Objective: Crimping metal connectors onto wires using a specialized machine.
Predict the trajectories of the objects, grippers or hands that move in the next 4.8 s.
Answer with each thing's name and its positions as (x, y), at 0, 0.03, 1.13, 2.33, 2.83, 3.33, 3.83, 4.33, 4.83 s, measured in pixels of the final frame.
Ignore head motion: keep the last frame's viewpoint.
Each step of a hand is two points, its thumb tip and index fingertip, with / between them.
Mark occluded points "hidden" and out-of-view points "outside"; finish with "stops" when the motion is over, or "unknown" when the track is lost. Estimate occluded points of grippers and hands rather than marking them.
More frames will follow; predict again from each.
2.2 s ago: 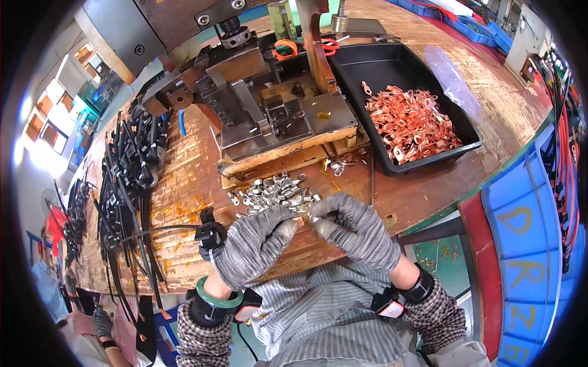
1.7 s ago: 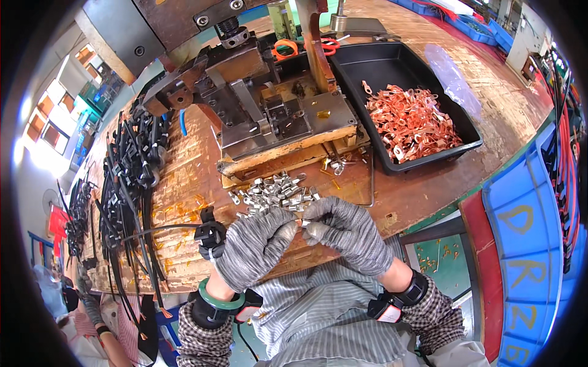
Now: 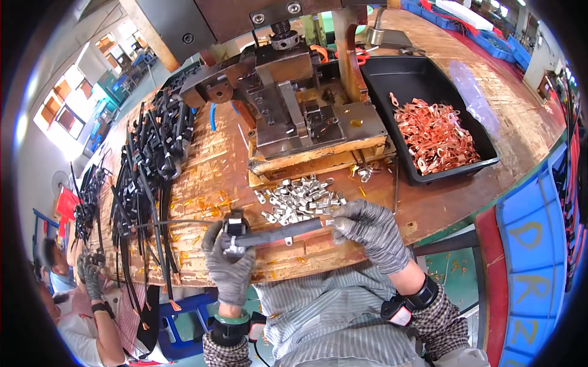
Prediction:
black cable with battery clamp: (239, 237) (238, 234) (205, 145) (200, 156) (203, 186) (187, 212) (218, 251) (185, 286) (278, 250)
silver cable lug: (328, 222) (329, 219) (301, 127) (292, 130) (270, 188) (282, 220) (335, 258) hidden hidden
left hand: (253, 245)/(226, 224) (249, 246)/(223, 224) (197, 164)/(186, 150) (192, 167)/(187, 160) (181, 205)/(171, 187) (183, 236)/(153, 195) (227, 276)/(194, 247) (228, 343)/(242, 329) (213, 290)/(216, 276)
right hand: (340, 225)/(336, 216) (340, 222)/(336, 213) (311, 120)/(307, 116) (390, 75)/(386, 75) (368, 197)/(366, 171) (318, 306)/(310, 289) (329, 293)/(319, 280) (294, 348)/(265, 335) (334, 268)/(331, 238)

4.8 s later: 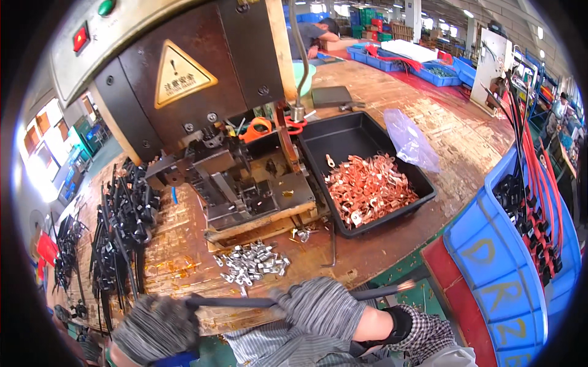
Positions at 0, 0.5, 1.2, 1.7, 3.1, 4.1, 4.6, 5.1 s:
black cable with battery clamp: (234, 302) (204, 270) (207, 278) (208, 275) (230, 276) (216, 277) stops
copper ring terminal: hidden hidden hidden hidden hidden (339, 269) (333, 274) (316, 285)
left hand: (186, 333)/(187, 322) (266, 321)/(266, 297) (290, 310)/(291, 297) (291, 296)/(292, 282) (293, 287)/(300, 278) (303, 296)/(306, 283) stops
right hand: (283, 314)/(278, 290) (289, 308)/(287, 297) (305, 301)/(306, 309) (397, 199)/(400, 190) (391, 182)/(389, 175) (341, 272)/(340, 264) (345, 274)/(342, 265) (328, 286)/(326, 278)

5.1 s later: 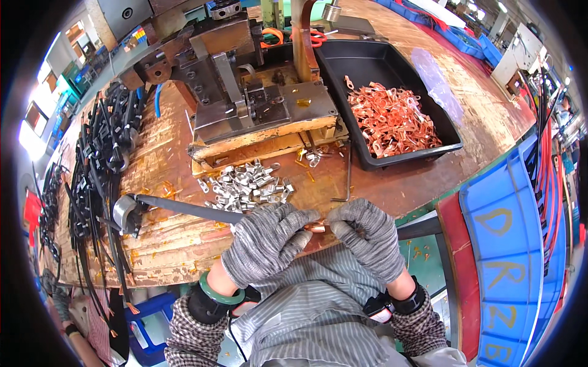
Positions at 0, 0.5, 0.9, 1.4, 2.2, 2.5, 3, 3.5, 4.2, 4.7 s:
black cable with battery clamp: (193, 210) (179, 206) (188, 155) (182, 126) (183, 121) (180, 129) (179, 129) (202, 190) (181, 216) (225, 203)
copper ring terminal: (322, 224) (314, 227) (262, 143) (247, 112) (248, 101) (241, 112) (243, 111) (261, 194) (293, 224) (417, 164)
left hand: (306, 236)/(314, 216) (268, 232)/(264, 213) (189, 163)/(184, 166) (177, 135)/(170, 142) (173, 131)/(171, 133) (173, 132)/(170, 133) (172, 133)/(170, 134) (197, 198)/(193, 194) (129, 221)/(109, 207) (115, 246)/(109, 229)
right hand: (337, 227)/(335, 216) (326, 227)/(322, 219) (276, 139)/(271, 135) (269, 103)/(259, 97) (257, 95)/(255, 93) (302, 64)/(298, 67) (326, 58)/(321, 58) (273, 186)/(269, 192) (294, 225)/(296, 229) (365, 241)/(332, 218)

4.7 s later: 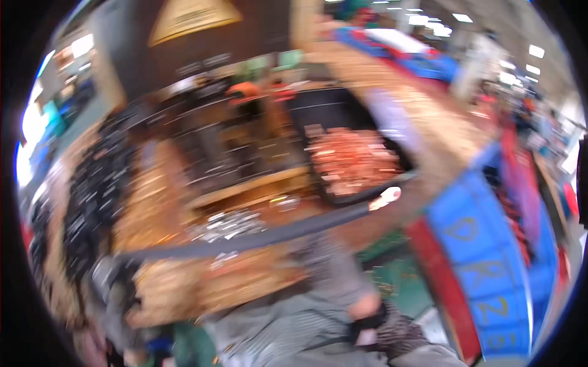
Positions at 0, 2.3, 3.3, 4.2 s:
black cable with battery clamp: hidden (111, 190) (198, 312) (199, 292)
left hand: (127, 281)/(120, 266) (129, 202)/(114, 192) (214, 335)/(214, 314) (280, 316)/(278, 291)

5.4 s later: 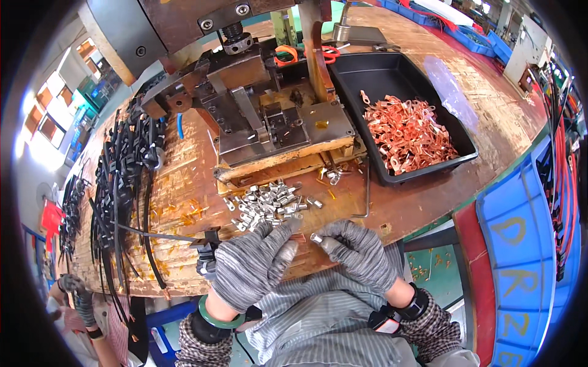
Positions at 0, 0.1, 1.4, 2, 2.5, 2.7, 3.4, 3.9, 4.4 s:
black cable with battery clamp: (209, 251) (208, 253) (210, 253) (211, 253) (212, 255) (210, 245) (212, 252) (171, 204) (178, 174)
silver cable lug: (316, 239) (314, 240) (310, 244) (304, 248) (303, 259) (304, 254) (302, 247) (290, 180) (264, 141)
left hand: (291, 247)/(295, 225) (292, 248)/(292, 228) (298, 250)/(296, 236) (304, 261)/(296, 241) (304, 275)/(293, 258) (297, 280)/(292, 255) (226, 265)/(201, 247) (181, 227)/(152, 203) (179, 188)/(164, 183)
right hand: (327, 244)/(320, 237) (325, 247)/(317, 239) (323, 247)/(317, 240) (318, 248)/(313, 239) (314, 253)/(304, 248) (309, 248)/(301, 246) (311, 240)/(306, 239) (305, 172)/(300, 170) (280, 137)/(279, 132)

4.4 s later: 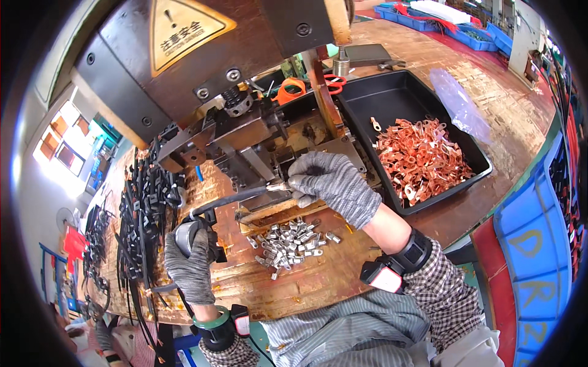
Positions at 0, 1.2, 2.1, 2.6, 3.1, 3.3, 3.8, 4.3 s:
black cable with battery clamp: (200, 220) (197, 215) (193, 221) (179, 280) (336, 245) (294, 315) (245, 282) (218, 275)
silver cable lug: (278, 185) (270, 177) (270, 176) hidden hidden hidden hidden hidden
left hand: (202, 230)/(188, 225) (198, 231)/(173, 229) (199, 232)/(186, 229) (192, 279)/(162, 265) (261, 358)/(261, 347) (241, 341)/(241, 329) (198, 296)/(187, 272) (311, 309)/(304, 292)
right hand: (293, 180)/(291, 174) (295, 161)/(298, 158) (358, 161)/(358, 156) (368, 158)/(368, 152) outside (316, 317)/(321, 286) (315, 298)/(319, 285) (334, 306)/(343, 296)

